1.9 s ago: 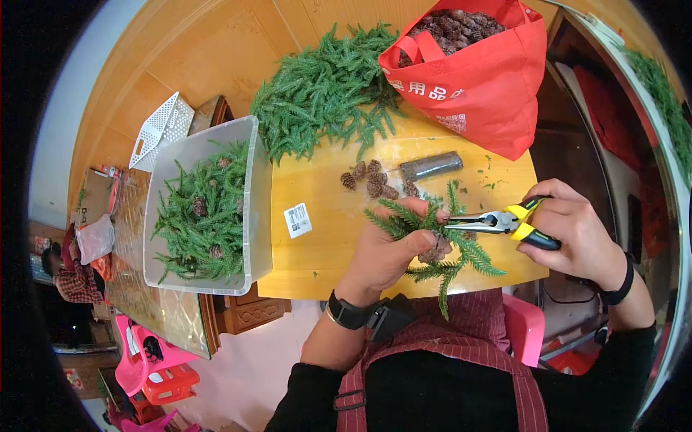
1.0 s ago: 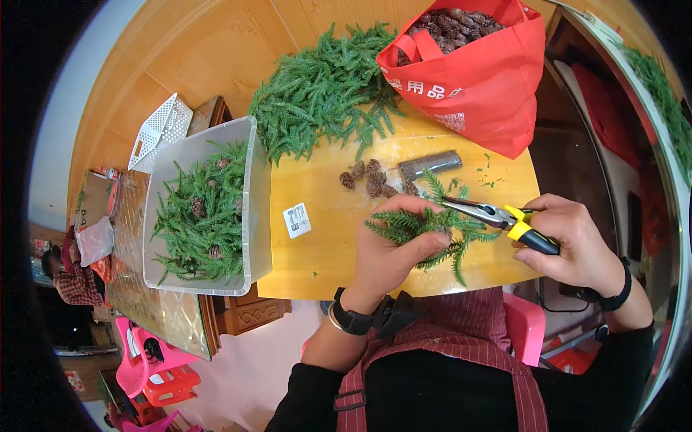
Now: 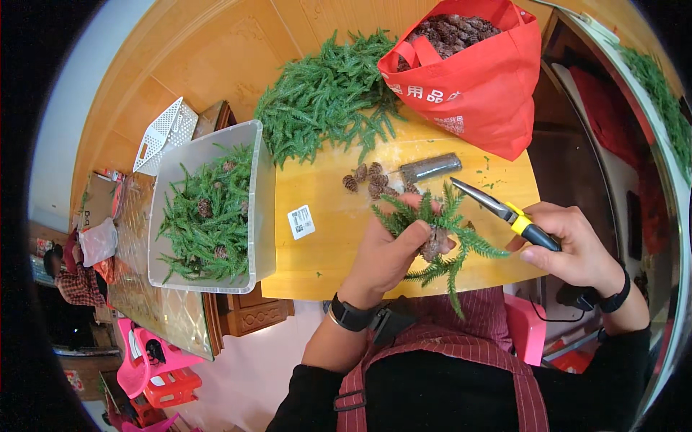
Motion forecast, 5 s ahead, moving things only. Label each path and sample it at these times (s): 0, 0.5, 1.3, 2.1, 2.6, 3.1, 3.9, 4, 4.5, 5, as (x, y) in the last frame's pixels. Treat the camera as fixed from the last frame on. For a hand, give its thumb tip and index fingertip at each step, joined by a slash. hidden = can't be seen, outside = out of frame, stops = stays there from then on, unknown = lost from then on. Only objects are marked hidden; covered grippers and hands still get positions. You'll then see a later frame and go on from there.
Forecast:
yellow and black needle-nose pliers: (510, 215) (506, 230) (501, 229) (510, 231) (505, 229) (507, 226) (508, 224) (509, 226) (524, 202) (497, 201)
green pine sprig with attached pine cone: (437, 233) (433, 218) (427, 216) (438, 241) (437, 236) (438, 233) (434, 231) (433, 232) (409, 227) (407, 229)
left hand: (427, 228)/(425, 207) (443, 231)/(427, 204) (450, 236)/(424, 217) (438, 257)/(429, 223) (435, 246)/(429, 216) (437, 244)/(429, 213) (438, 242)/(429, 213) (437, 243)/(429, 213) (402, 239)/(394, 201) (396, 236)/(386, 200)
right hand: (526, 260)/(524, 251) (520, 269)/(541, 258) (513, 258)/(526, 247) (528, 251)/(544, 238) (523, 256)/(537, 242) (527, 248)/(542, 240) (527, 271)/(547, 246) (528, 272)/(547, 248) (537, 240)/(542, 227) (506, 229)/(513, 215)

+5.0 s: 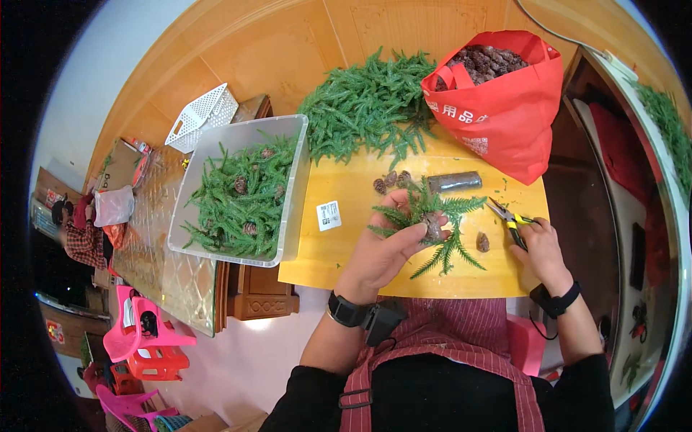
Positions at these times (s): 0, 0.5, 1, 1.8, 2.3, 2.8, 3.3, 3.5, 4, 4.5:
green pine sprig with attached pine cone: (432, 224) (449, 227) (458, 223) (456, 223) (456, 225) (459, 226) (383, 207) (260, 183) hidden hidden
left hand: (422, 228)/(417, 196) (443, 233)/(437, 196) (446, 230)/(444, 201) (446, 232)/(436, 207) (442, 239)/(438, 204) (443, 235)/(436, 204) (360, 213)/(345, 180) (242, 186)/(227, 161) (221, 177)/(205, 161) (388, 171)/(385, 148)
right hand: (516, 247)/(523, 234) (478, 249)/(490, 201) (453, 241)/(474, 186) (452, 241)/(471, 189) (453, 246)/(475, 188) (459, 251)/(476, 192) (494, 231)/(493, 208) (501, 234)/(498, 240) (506, 237)/(506, 243) (498, 238)/(498, 232)

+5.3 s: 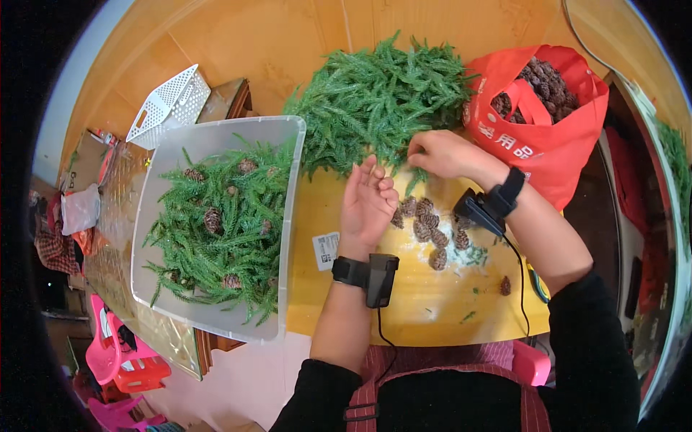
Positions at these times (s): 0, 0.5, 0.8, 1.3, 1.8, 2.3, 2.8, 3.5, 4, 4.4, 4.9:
left hand: (353, 167)/(371, 158) (348, 160)/(373, 151) (509, 103)/(548, 114) (345, 300)/(357, 296) (406, 293)/(409, 283) (393, 308)/(391, 307) (389, 233)/(387, 213) (411, 139)/(401, 127) (425, 163)/(418, 158) (392, 186)/(396, 177) (351, 174)/(370, 168)
right hand: (411, 162)/(413, 152) (417, 240)/(408, 232) (398, 355)/(386, 343) (403, 318)/(384, 325) (463, 290)/(445, 284) (473, 310)/(463, 309) (513, 293)/(503, 297) (514, 327)/(509, 315) (515, 328)/(508, 314) (597, 244)/(584, 218) outside

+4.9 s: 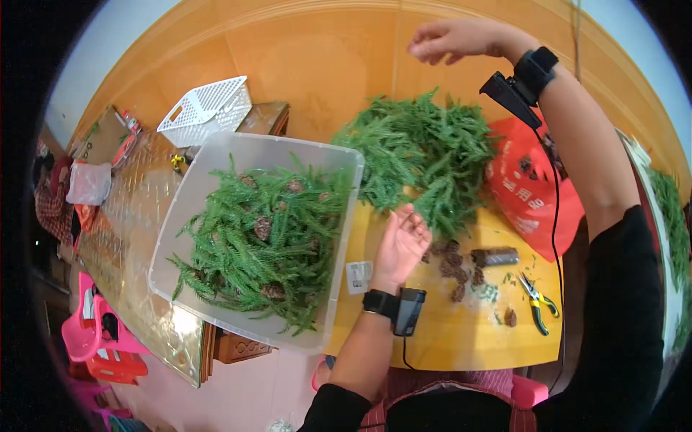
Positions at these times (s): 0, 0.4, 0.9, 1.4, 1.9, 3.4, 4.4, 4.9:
pile of green pine sprigs: (419, 157) (421, 160) (418, 169) (420, 161) (410, 163) (420, 176) (422, 184) (423, 184)
left hand: (390, 211)/(408, 209) (385, 214)/(405, 209) (390, 216)/(407, 210) (389, 213)/(408, 210) (389, 213)/(406, 212) (397, 216)/(413, 216) (401, 220)/(414, 221) (402, 220)/(416, 220)
right hand: (414, 53)/(416, 54) (445, 112)/(450, 104) (455, 132)/(444, 116) (469, 119)/(458, 112) (461, 187)/(440, 172) (433, 122)/(444, 127) (439, 129)/(432, 124) (438, 125)/(435, 121)

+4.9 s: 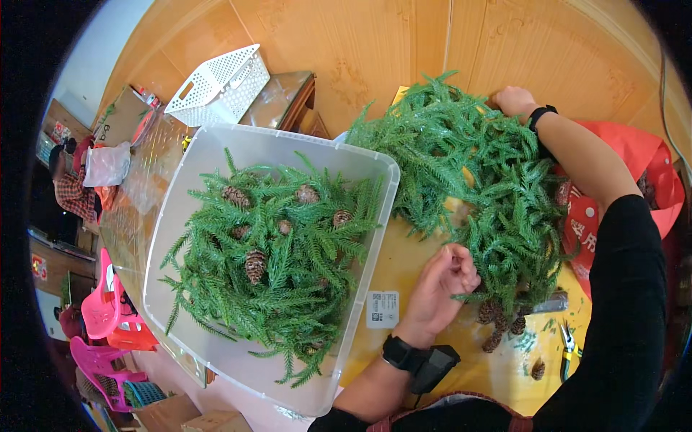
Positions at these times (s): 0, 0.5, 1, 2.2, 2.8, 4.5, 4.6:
pile of green pine sprigs: (472, 179) (471, 180) (469, 181) (470, 180) (468, 180) (465, 192) (469, 192)
left hand: (445, 249)/(462, 253) (444, 250)/(462, 254) (434, 320)/(447, 318) (372, 392)/(376, 376) (372, 393)/(374, 378) (381, 391)/(384, 371) (382, 390)/(385, 370)
right hand: (498, 111)/(494, 105) (500, 111)/(499, 106) (499, 111)/(498, 107) (502, 109)/(503, 104) (507, 104)/(504, 100) (410, 117)/(416, 112) (417, 119)/(421, 114)

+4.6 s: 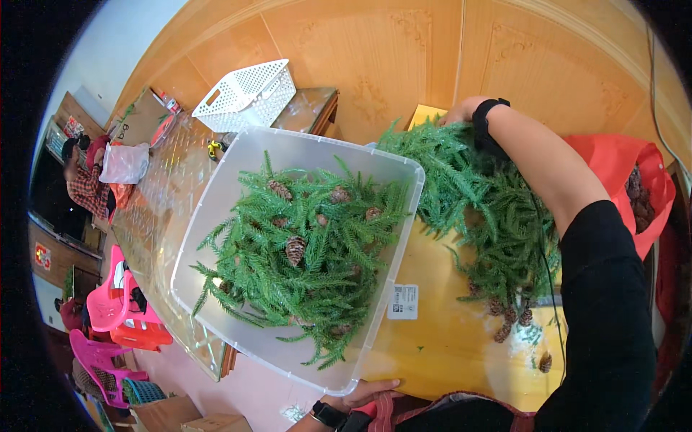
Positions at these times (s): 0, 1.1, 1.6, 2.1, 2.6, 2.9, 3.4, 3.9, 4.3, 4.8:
pile of green pine sprigs: (478, 200) (494, 227) (497, 210) stops
plain green pine sprig: hidden hidden hidden hidden hidden (539, 262) (592, 297) (571, 325) (562, 326) (553, 326)
left hand: (397, 382)/(400, 365) (395, 377)/(400, 358) (388, 384)/(399, 384) (475, 381)/(497, 363) (467, 309)/(478, 301) (476, 302)/(484, 297) (515, 326)/(521, 311) (545, 354)/(553, 319) (537, 346)/(541, 324) (546, 364)/(549, 307)
right hand: (431, 135)/(434, 130) (429, 192)/(424, 192) (604, 142)/(609, 124) (609, 386)/(607, 383) (547, 291)/(553, 271) (541, 289)/(548, 264) (602, 318)/(598, 301) (593, 337)/(578, 321) (582, 335)/(571, 324) (584, 331)/(574, 310)

